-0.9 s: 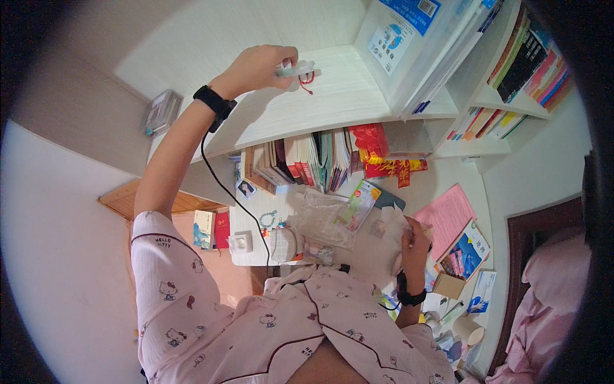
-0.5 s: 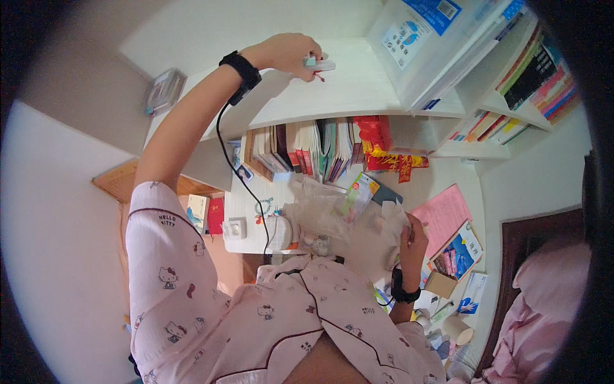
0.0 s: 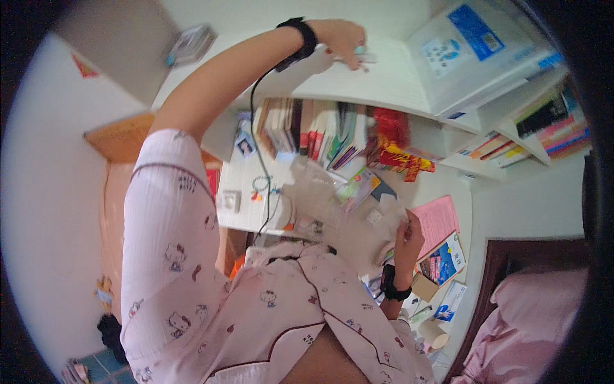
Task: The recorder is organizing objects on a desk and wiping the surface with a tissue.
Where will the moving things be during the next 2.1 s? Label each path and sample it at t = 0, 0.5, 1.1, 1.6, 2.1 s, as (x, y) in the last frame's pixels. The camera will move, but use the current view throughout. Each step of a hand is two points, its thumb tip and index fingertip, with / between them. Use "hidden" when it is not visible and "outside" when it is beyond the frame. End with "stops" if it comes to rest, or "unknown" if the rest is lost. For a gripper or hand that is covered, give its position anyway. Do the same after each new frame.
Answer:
small pale green and clear trinket bunch with red cord: (362, 56) (232, 136) (267, 209) (264, 201) (266, 200)
white tissue: (391, 212) (380, 221) (353, 212) (358, 200) (391, 59)
left hand: (355, 67)/(354, 51) (235, 154)/(238, 135) (270, 217)/(265, 211) (266, 205)/(261, 201) (262, 202)/(255, 191)
right hand: (403, 223)/(405, 210) (395, 228)/(398, 215) (365, 217)/(364, 204) (369, 208)/(373, 193) (412, 78)/(408, 53)

